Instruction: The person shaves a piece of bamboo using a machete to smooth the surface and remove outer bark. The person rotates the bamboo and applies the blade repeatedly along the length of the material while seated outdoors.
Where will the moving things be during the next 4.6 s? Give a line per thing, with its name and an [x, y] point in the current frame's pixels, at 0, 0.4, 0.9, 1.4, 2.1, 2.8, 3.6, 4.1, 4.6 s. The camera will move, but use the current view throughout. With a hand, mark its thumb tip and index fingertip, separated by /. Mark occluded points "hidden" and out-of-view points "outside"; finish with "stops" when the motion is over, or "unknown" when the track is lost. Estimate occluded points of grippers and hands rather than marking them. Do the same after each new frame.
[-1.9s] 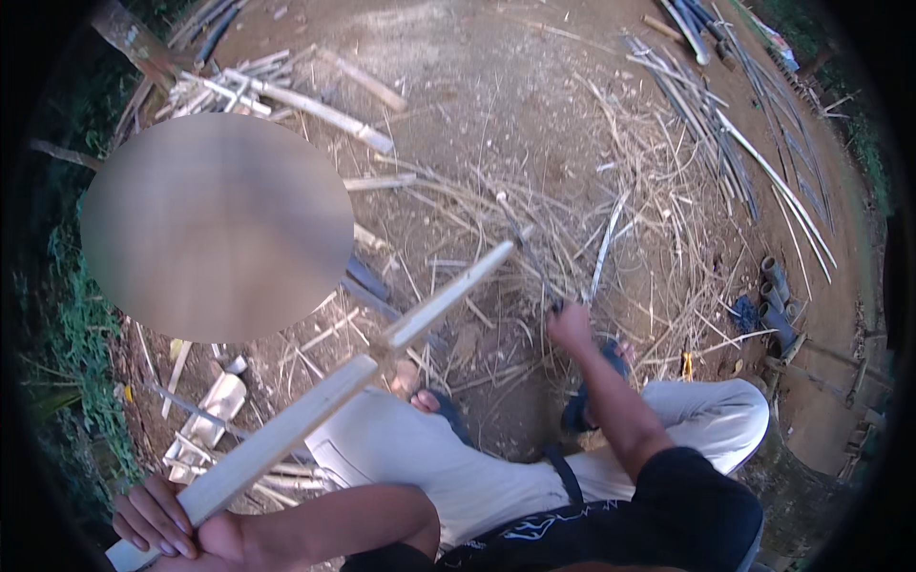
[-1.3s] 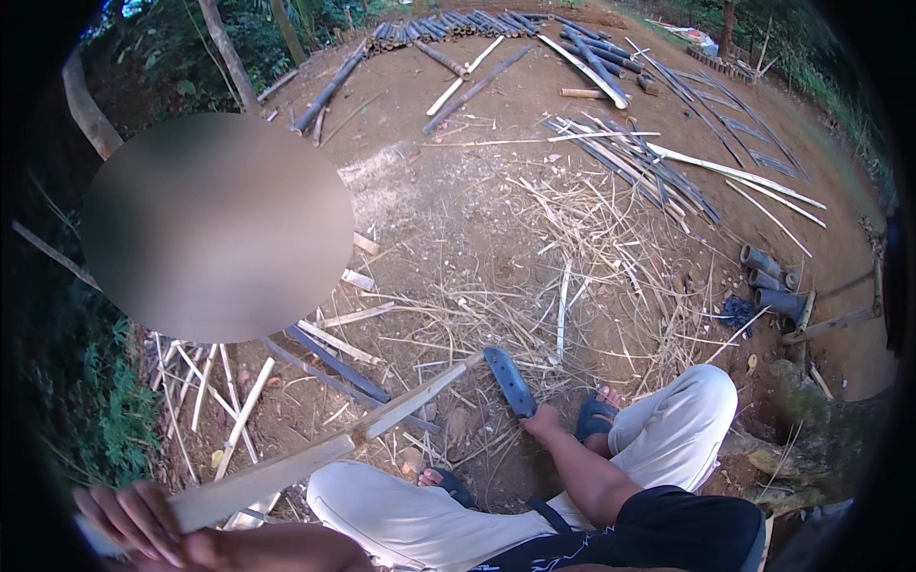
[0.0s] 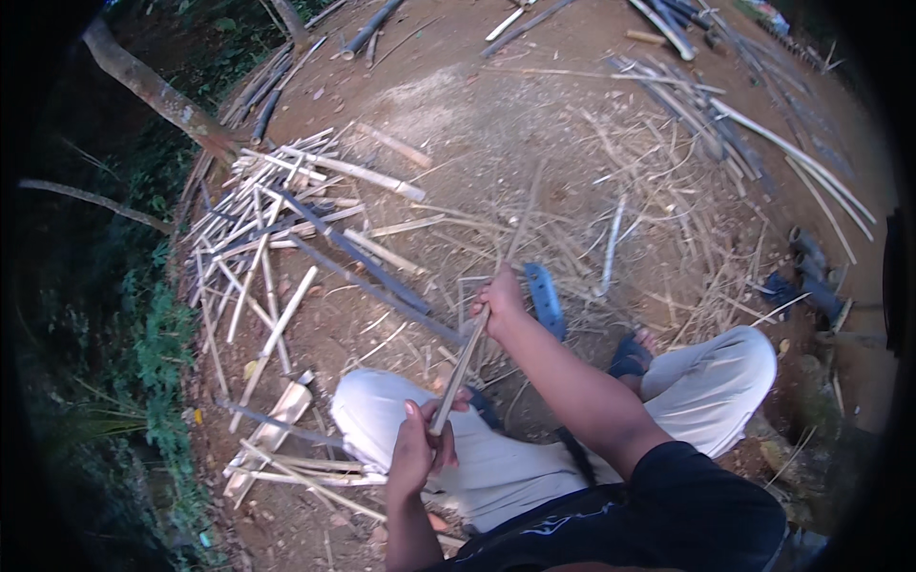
long split bamboo strip: [484, 317] [424, 304] [377, 270] [372, 281] [352, 281] [368, 293] [413, 283] [390, 269] [386, 284]
machete with wooden handle: [547, 305] [547, 305] [549, 305] [555, 310] [465, 263] [487, 278] [544, 244] [538, 243] [516, 276]
left hand: [410, 406]/[452, 405] [278, 456]/[257, 361] [144, 341]/[201, 371] [161, 349]/[208, 380] [167, 382]/[230, 407] [175, 396]/[241, 423] [162, 398]/[227, 409] [169, 368]/[219, 389] unknown
right hand: [507, 254]/[485, 276] [464, 260]/[439, 280] [529, 339]/[545, 336] [564, 364]/[582, 345] [513, 348]/[526, 316] [525, 332]/[537, 323] [555, 295]/[566, 287] [563, 276]/[576, 278] [542, 316]/[556, 319]

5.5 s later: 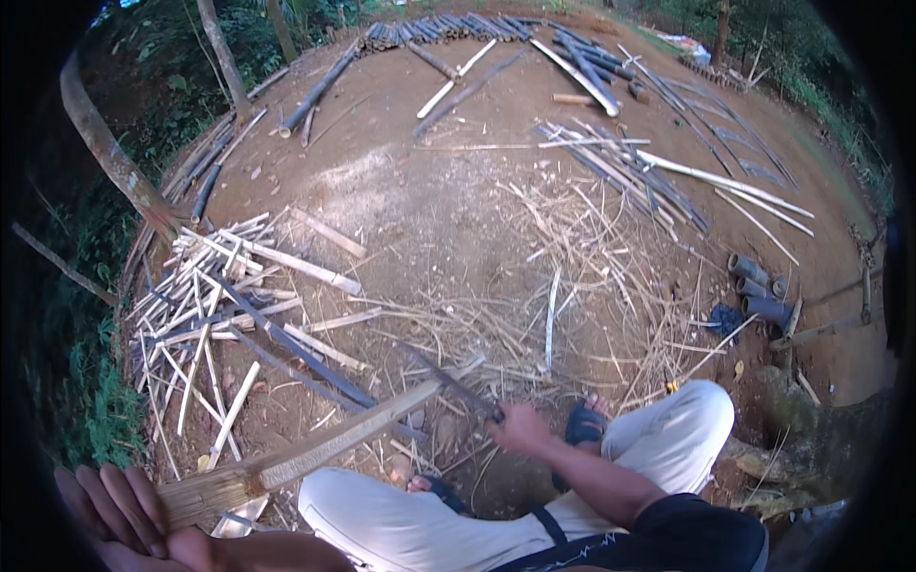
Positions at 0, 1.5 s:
machete with wooden handle: [458, 388] [695, 296]
right hand: [491, 424]/[502, 416] [649, 295]/[636, 298]

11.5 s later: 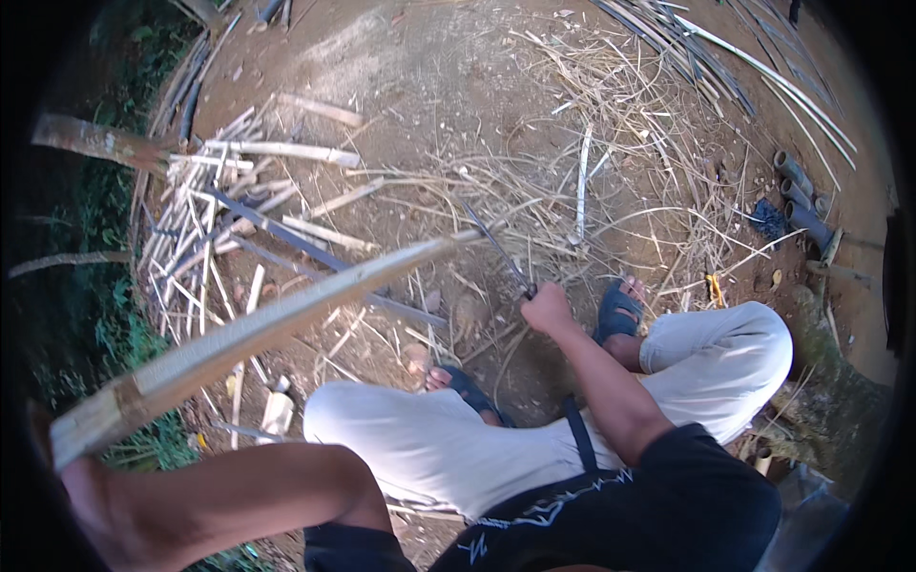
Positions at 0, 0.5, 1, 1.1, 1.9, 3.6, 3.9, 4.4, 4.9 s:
long split bamboo strip: hidden hidden [317, 272] [294, 280] [323, 338] [349, 374] [347, 366] [351, 211] [374, 72]
machete with wooden handle: [501, 253] [471, 252] [502, 248] [519, 245] [457, 283] [497, 276] [513, 255] [527, 240] [531, 274]
right hand: [518, 301]/[526, 302] [498, 297]/[502, 292] [525, 298]/[527, 295] [536, 290]/[538, 288] [489, 345]/[496, 340] [515, 314]/[524, 314] [541, 295]/[551, 296] [556, 263]/[572, 261] [438, 171]/[439, 150]

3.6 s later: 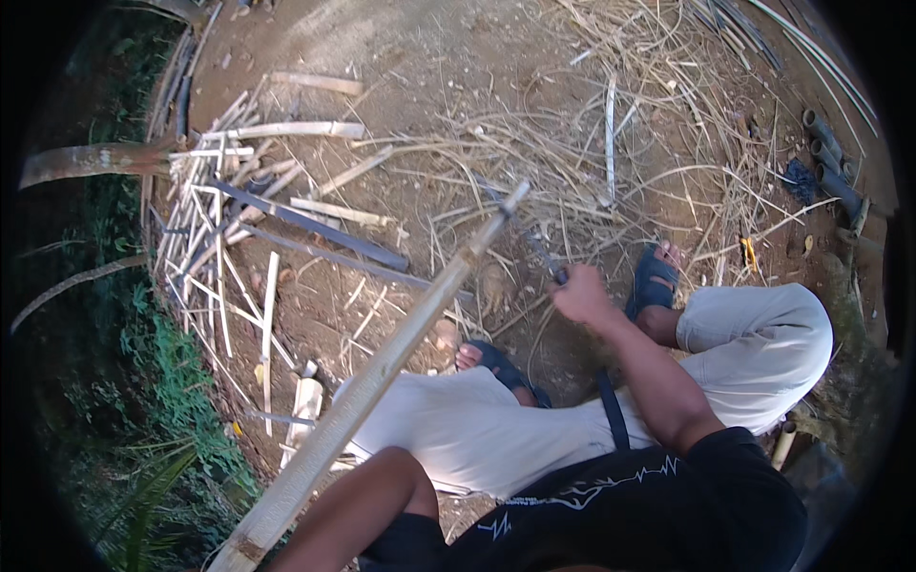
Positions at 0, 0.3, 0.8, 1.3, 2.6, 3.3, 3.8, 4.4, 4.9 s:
long split bamboo strip: [379, 372] [376, 365] [363, 196] [373, 29] [489, 264] [489, 313] [501, 301] [517, 313] [526, 300]
machete with wooden handle: [532, 243] [549, 217] [562, 200] [574, 249] [574, 208] [530, 250] [508, 397] [533, 240] [531, 234]
right hand: [554, 284]/[563, 283] [580, 261]/[589, 262] [593, 224]/[609, 221] [463, 137]/[462, 111] [600, 263]/[617, 238] [607, 301]/[612, 250] [589, 388]/[576, 352] [605, 281]/[607, 264] [605, 242]/[604, 226]

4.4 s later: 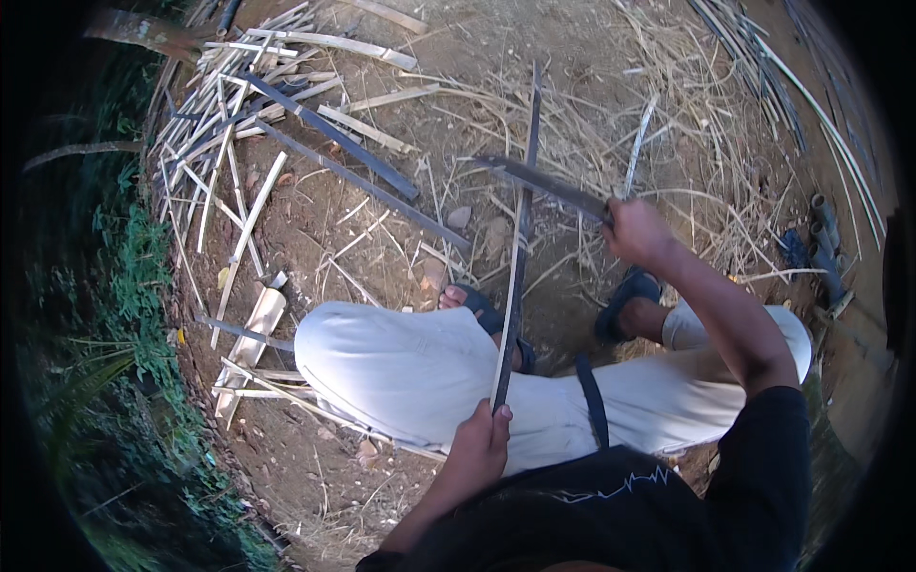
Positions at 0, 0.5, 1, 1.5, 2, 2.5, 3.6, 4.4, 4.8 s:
long split bamboo strip: [520, 250] [527, 245] [525, 232] [518, 232] [508, 247] [514, 251] [535, 221] [517, 248] [515, 253]
machete with wooden handle: [551, 187] [550, 183] [530, 156] [546, 130] [543, 90] [538, 141] [551, 192] [537, 182] [525, 167]
left hand: [504, 412]/[504, 421] [513, 426]/[514, 436] [530, 442]/[529, 454] [519, 437]/[519, 455] [496, 459]/[496, 462] [496, 440]/[518, 454] [530, 355]/[543, 383] [491, 431]/[501, 455] [491, 450]/[507, 480]
right hand: [602, 252]/[606, 238] [609, 217]/[610, 203] [597, 165]/[599, 155] [593, 138]/[592, 132] [585, 106]/[582, 104] [582, 175]/[583, 167] [612, 214]/[611, 196] [586, 180]/[588, 173] [584, 193]/[587, 182]

